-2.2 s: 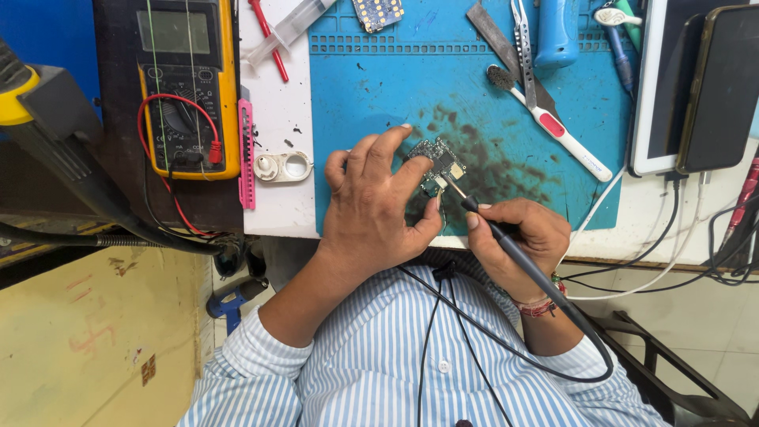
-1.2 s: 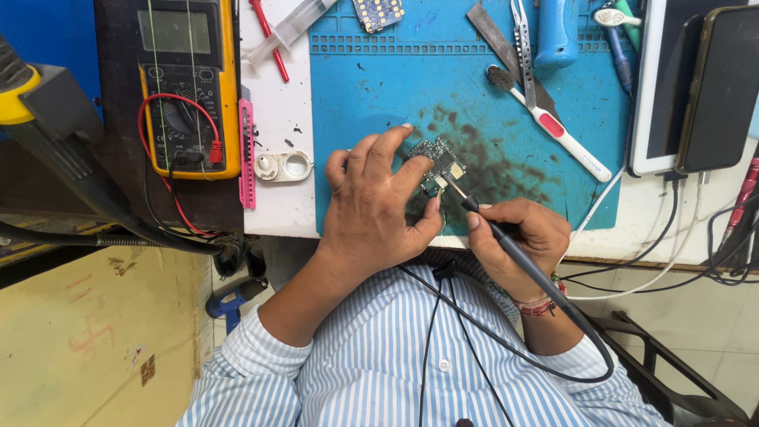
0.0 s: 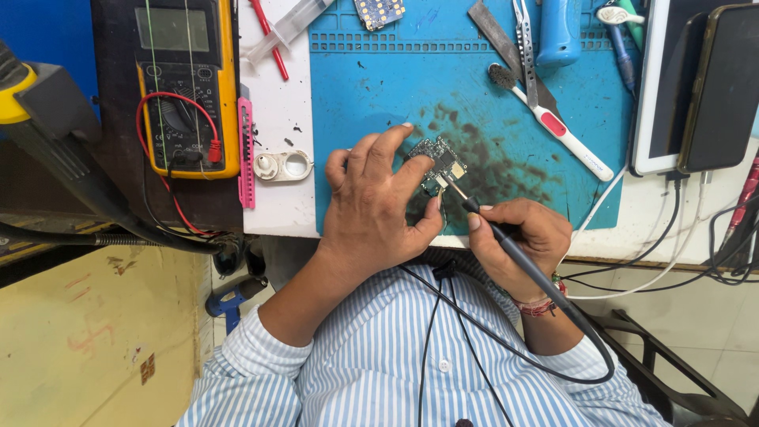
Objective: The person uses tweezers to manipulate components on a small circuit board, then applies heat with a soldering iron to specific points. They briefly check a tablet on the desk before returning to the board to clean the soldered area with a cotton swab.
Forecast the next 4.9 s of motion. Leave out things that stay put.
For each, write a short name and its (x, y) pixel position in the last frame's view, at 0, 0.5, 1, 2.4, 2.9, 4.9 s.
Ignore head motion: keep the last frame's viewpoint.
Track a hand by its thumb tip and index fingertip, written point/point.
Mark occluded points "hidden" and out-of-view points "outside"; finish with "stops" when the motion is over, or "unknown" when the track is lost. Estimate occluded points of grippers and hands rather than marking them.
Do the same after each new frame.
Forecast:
black soldering iron: (522, 257) (521, 259) (522, 257) (548, 246) (490, 261) hidden
left hand: (436, 204)/(425, 162) (435, 205)/(424, 163) (435, 204)/(425, 163) (432, 204)/(424, 163) (441, 248)/(453, 239) outside
right hand: (477, 212)/(488, 210) (476, 213)/(487, 209) (476, 214)/(488, 209) (505, 202)/(519, 196) (454, 218)/(472, 206) (492, 188)/(505, 174)

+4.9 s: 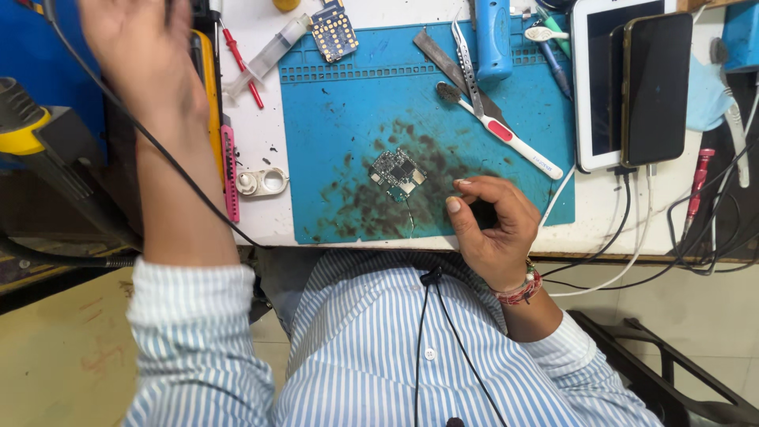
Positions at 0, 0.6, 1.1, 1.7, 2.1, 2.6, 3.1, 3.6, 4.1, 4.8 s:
metal tweezers: (467, 69) (467, 36) (680, 99) (718, 85) (697, 83) (667, 80) (685, 18) (675, 30) (667, 45) (661, 46)
black smartphone: (656, 89) (656, 89) (656, 89) (664, 80) (686, 92) (650, 126) stops
left hand: (156, 8)/outside (357, 239)/(337, 220) (410, 206)/(383, 154) (406, 206)/(386, 155) (406, 208)/(388, 158) stops
right hand: (454, 197)/(464, 183) (462, 72)/(454, 54) (666, 110)/(689, 76) (642, 117)/(713, 72) (680, 123)/(678, 112) (597, 115)/(678, 63) (601, 82)/(667, 19) (597, 82)/(673, 30) (603, 91)/(695, 26) (602, 89)/(685, 32)

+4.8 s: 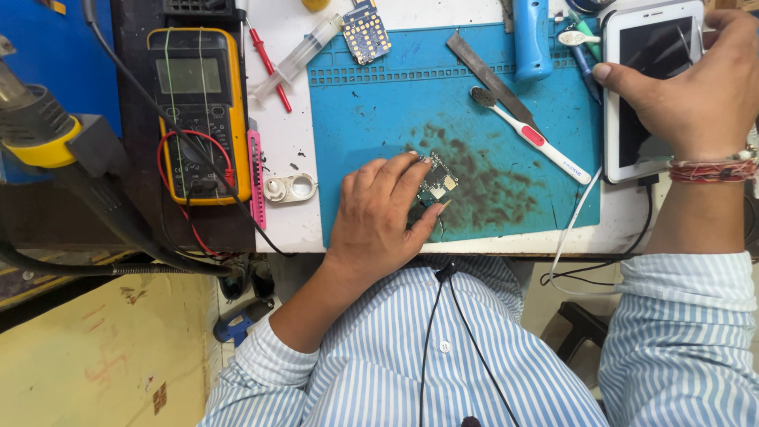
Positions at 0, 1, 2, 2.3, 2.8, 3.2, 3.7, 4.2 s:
metal tweezers: (689, 45) (687, 60) (476, 235) (484, 219) (508, 209) (496, 207) stops
left hand: (436, 210)/(424, 163) (436, 212)/(424, 166) (431, 213)/(435, 180) (430, 211)/(425, 195) (439, 216)/(421, 172) stops
right hand: (627, 87)/(714, 31) (629, 89)/(707, 40) (457, 231)/(446, 199) (466, 216)/(464, 192) (483, 194)/(490, 174) (476, 197)/(477, 184) stops

